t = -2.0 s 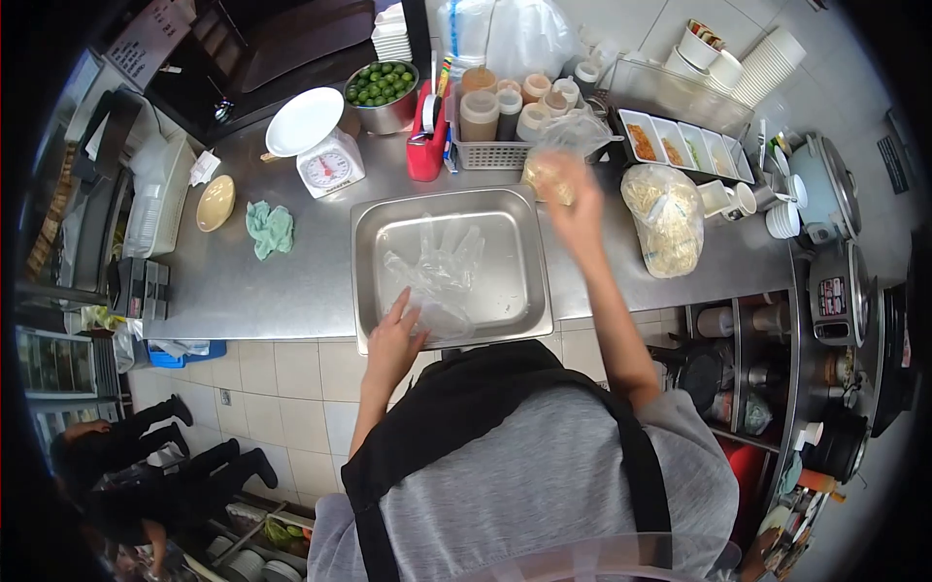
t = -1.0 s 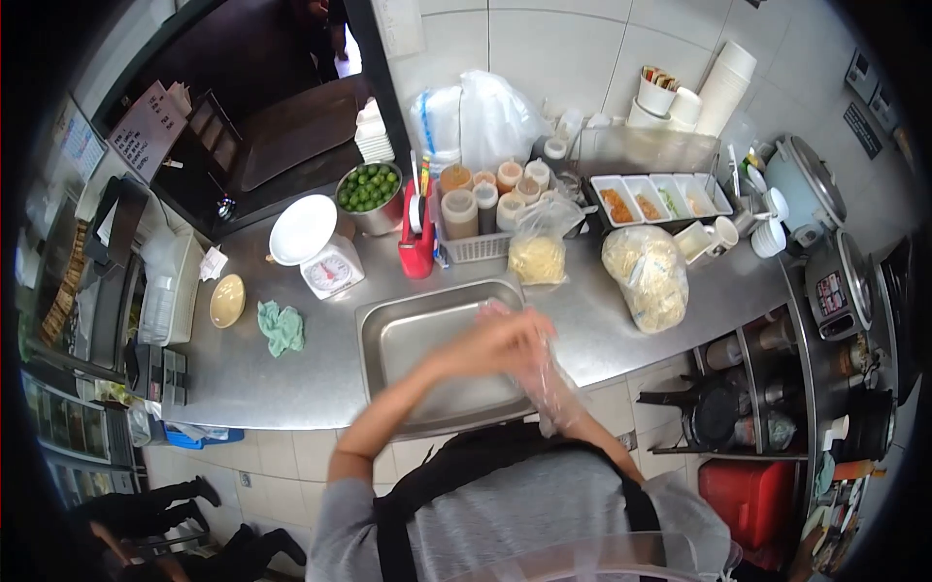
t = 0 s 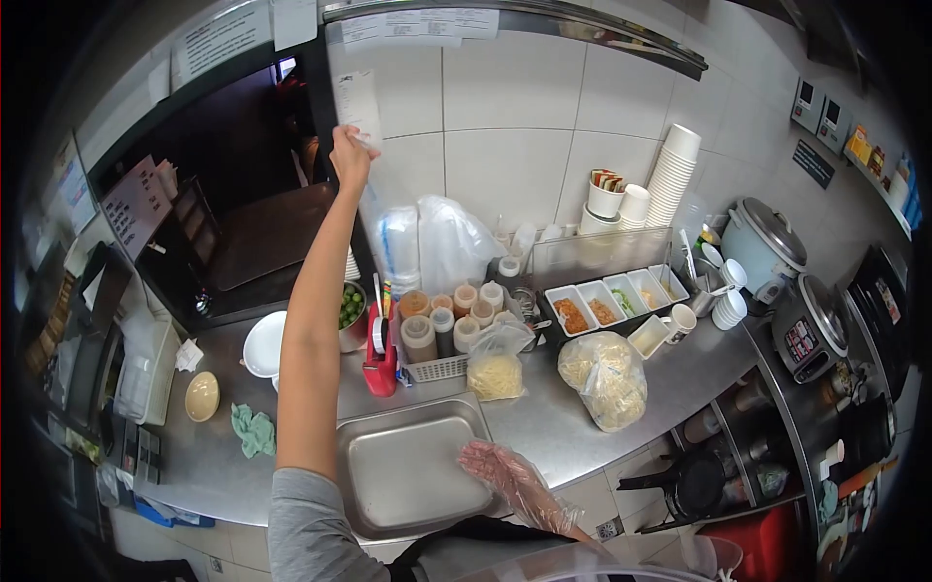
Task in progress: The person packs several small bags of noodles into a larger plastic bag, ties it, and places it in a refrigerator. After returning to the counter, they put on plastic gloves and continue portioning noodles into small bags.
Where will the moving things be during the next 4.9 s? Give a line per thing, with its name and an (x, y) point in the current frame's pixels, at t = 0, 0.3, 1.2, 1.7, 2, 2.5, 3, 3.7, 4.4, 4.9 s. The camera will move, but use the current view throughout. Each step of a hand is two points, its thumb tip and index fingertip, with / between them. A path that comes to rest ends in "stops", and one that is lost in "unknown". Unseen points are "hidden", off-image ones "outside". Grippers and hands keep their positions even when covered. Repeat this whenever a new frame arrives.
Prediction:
empty clear plastic bag: (367, 196) (370, 183) (335, 427) (325, 426) (351, 419) (383, 451) (348, 439) (355, 414) (374, 459) (371, 486)
left hand: (353, 131)/(359, 131) (301, 164)/(314, 157) (301, 441)/(296, 421) (349, 498)/(342, 476) (347, 461)/(345, 441) (419, 451)/(427, 425) (432, 428)/(428, 398) (360, 404)/(334, 375) (392, 433)/(351, 405) (384, 457)/(341, 428)
right hand: (500, 449)/(473, 448) (488, 450)/(486, 416) (375, 473)/(373, 436) (366, 479)/(361, 469) (368, 503)/(364, 495) (383, 507)/(373, 483) (511, 493)/(521, 464) (483, 491)/(492, 458) (412, 529)/(411, 513) (603, 376)/(606, 363)

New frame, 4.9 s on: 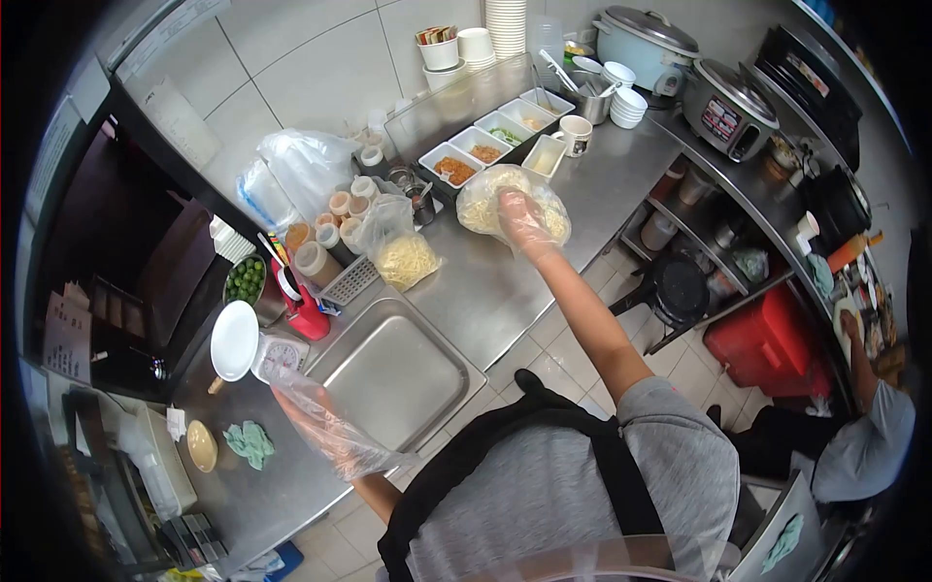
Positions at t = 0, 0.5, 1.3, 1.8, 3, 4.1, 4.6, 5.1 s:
large clear bag of noodles: (511, 208) (513, 217) (502, 286) (508, 281) (516, 291) (503, 273) (501, 271) (502, 265)
empty clear plastic bag: (328, 422) (382, 394) (459, 296) (464, 293) (465, 293) (443, 280) (455, 285) (465, 288)
left hand: (320, 387)/(275, 382) (377, 356)/(323, 353) (476, 272)/(464, 256) (477, 269)/(462, 257) (485, 265)/(461, 246) (459, 252)/(448, 240) (464, 245)/(464, 249) (467, 244)/(470, 254)
right hand: (503, 207)/(499, 194) (515, 177)/(516, 180) (479, 244)/(470, 238) (488, 260)/(468, 240) (481, 245)/(464, 236) (468, 234)/(460, 224) (443, 227)/(447, 228) (456, 203)/(459, 215)

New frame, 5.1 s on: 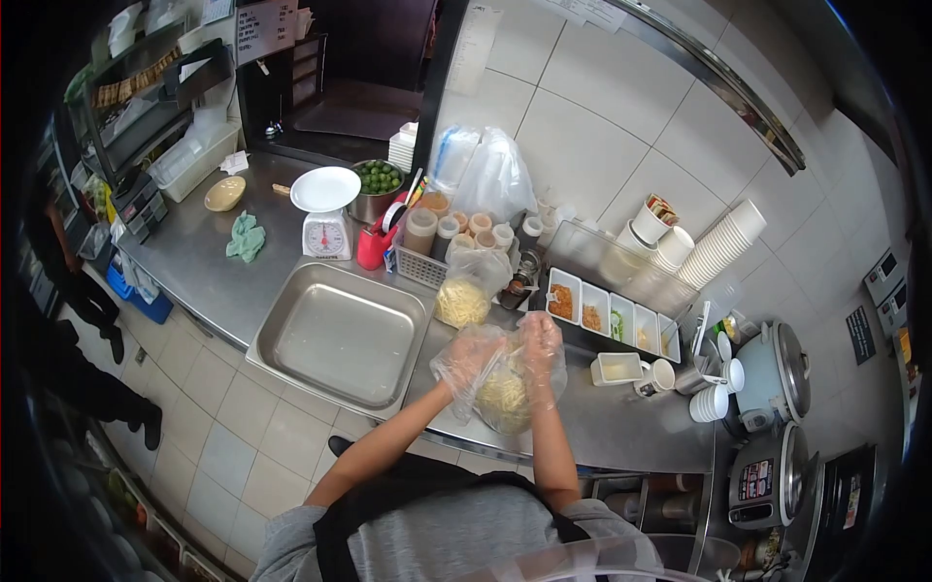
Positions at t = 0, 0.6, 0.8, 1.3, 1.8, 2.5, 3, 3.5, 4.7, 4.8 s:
large clear bag of noodles: (504, 387) (505, 382) (500, 377) (498, 379) (499, 382) (495, 376) (509, 376) (505, 368) stops
empty clear plastic bag: (466, 364) (454, 353) (454, 322) (461, 330) (464, 346) (454, 347) (466, 373) (454, 373) stops
left hand: (503, 344)/(497, 352) (483, 334)/(486, 335) (489, 307)/(492, 311) (485, 341)/(483, 331) (489, 349)/(484, 344) (479, 355)/(489, 364) (490, 383)/(498, 381) (476, 385)/(486, 375) (476, 377)/(481, 374) (478, 378)/(485, 374)
right hand: (532, 316)/(524, 324) (515, 310)/(506, 323) (521, 317)/(512, 326) (493, 325)/(497, 316) (510, 343)/(505, 321) (515, 341)/(522, 334) (555, 347)/(558, 351) (555, 339)/(557, 338) (562, 335)/(565, 333) (565, 335)/(568, 333)

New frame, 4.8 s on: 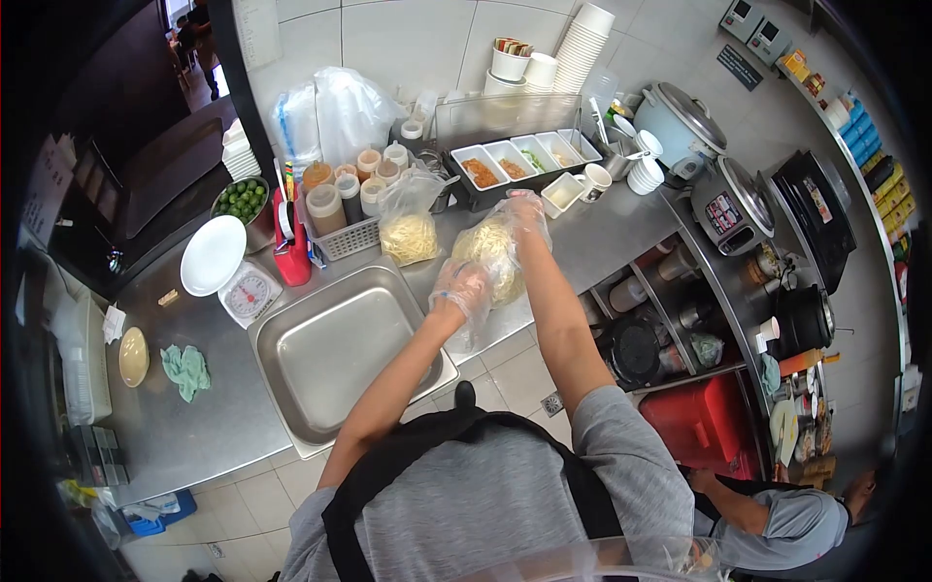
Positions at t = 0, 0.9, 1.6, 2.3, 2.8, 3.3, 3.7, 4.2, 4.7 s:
large clear bag of noodles: (489, 258) (490, 276) (498, 271) (498, 274) (496, 275) (487, 280) (482, 273) (501, 269) (499, 272)
medium clear pack of noodles: hidden hidden hidden hidden hidden (488, 289) (468, 283) (500, 281) (489, 291)
empty clear plastic bag: (462, 295) (438, 267) (432, 258) (422, 257) (417, 267) (419, 262) (418, 262) (425, 266) (437, 260)
left hand: (483, 284)/(482, 276) (458, 254)/(460, 251) (443, 246)/(437, 253) (438, 241)/(446, 243) (438, 245)/(444, 250) (434, 248)/(439, 250) (438, 246)/(441, 252) (457, 253)/(452, 254) (462, 259)/(456, 253)
right hand: (509, 198)/(510, 194) (498, 253)/(507, 227) (461, 279)/(470, 253) (456, 261)/(461, 245) (443, 268)/(443, 258) (510, 252)/(518, 247) (480, 257)/(483, 245) (543, 256)/(541, 254) (502, 292)/(506, 270)

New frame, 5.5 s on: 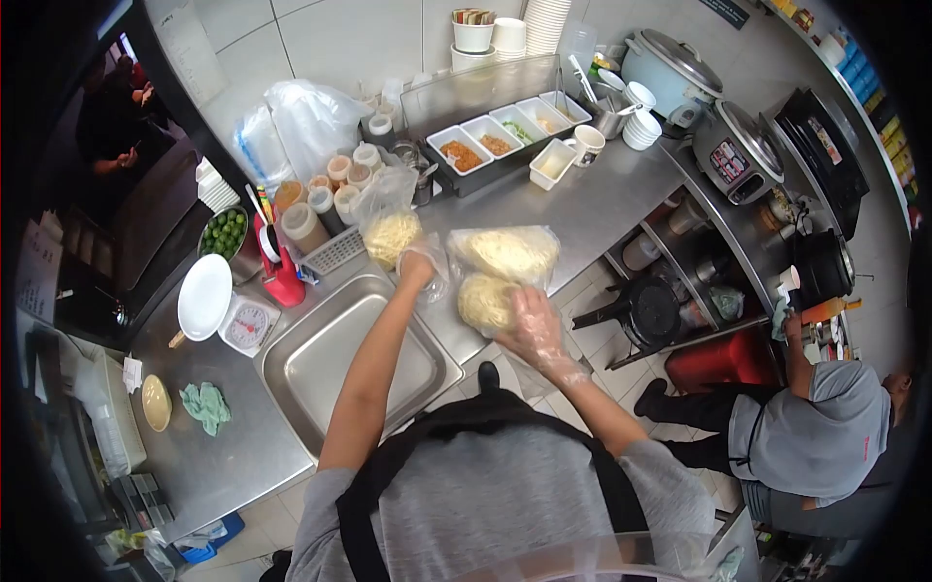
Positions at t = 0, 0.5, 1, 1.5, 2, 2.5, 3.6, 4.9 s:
large clear bag of noodles: (501, 262) (505, 247) (494, 233) (489, 239) (487, 222) (485, 213) (474, 240) (461, 248)
medium clear pack of noodles: (491, 304) (489, 289) (499, 278) (513, 287) (515, 267) (544, 271) (558, 234) (558, 234)
empty clear plastic bag: (424, 265) (444, 261) (435, 261) (445, 282) (450, 253) (455, 245) (440, 243) (454, 286)
left hand: (436, 256)/(430, 247) (467, 254)/(459, 248) (452, 234)/(456, 239) (455, 246)/(456, 251) (451, 224)/(455, 229) (458, 219)/(470, 213) (468, 218)/(466, 224) (483, 247)/(482, 264)
right hand: (495, 335)/(507, 296) (489, 301)/(487, 273) (531, 276)/(526, 251) (498, 308)/(498, 261) (536, 265)/(530, 235) (575, 236)/(549, 237) (495, 210)/(486, 188) (474, 186)/(464, 183)

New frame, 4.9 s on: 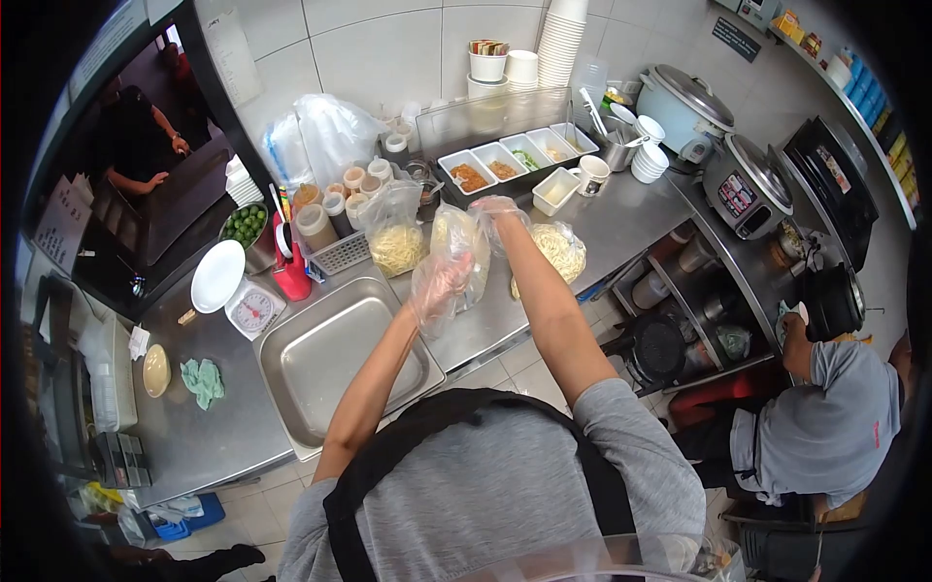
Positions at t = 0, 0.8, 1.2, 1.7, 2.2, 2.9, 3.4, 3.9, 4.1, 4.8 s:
large clear bag of noodles: (456, 259) (446, 261) (451, 267) (453, 273) (468, 260) (468, 252) (471, 276) (463, 275) (473, 278) (470, 270)
empty clear plastic bag: (438, 287) (393, 244) (396, 247) (403, 263) (376, 261) (450, 314) (415, 295) (415, 271) (416, 269) (416, 277)
left hand: (467, 252)/(467, 270) (413, 226)/(404, 219) (409, 229)/(411, 231) (403, 233)/(424, 231) (387, 239)/(394, 237) (465, 312)/(467, 297) (438, 291)/(434, 283) (435, 262)/(432, 259) (433, 262)/(429, 261) (430, 280)/(428, 273)
right hand: (477, 205)/(468, 203) (470, 212)/(467, 222) (465, 208)/(463, 221) (440, 248)/(443, 224) (470, 240)/(494, 238) (471, 218)/(484, 214) (507, 274)/(512, 264) (482, 261)/(476, 247) (480, 246)/(479, 240) (457, 282)/(457, 267)

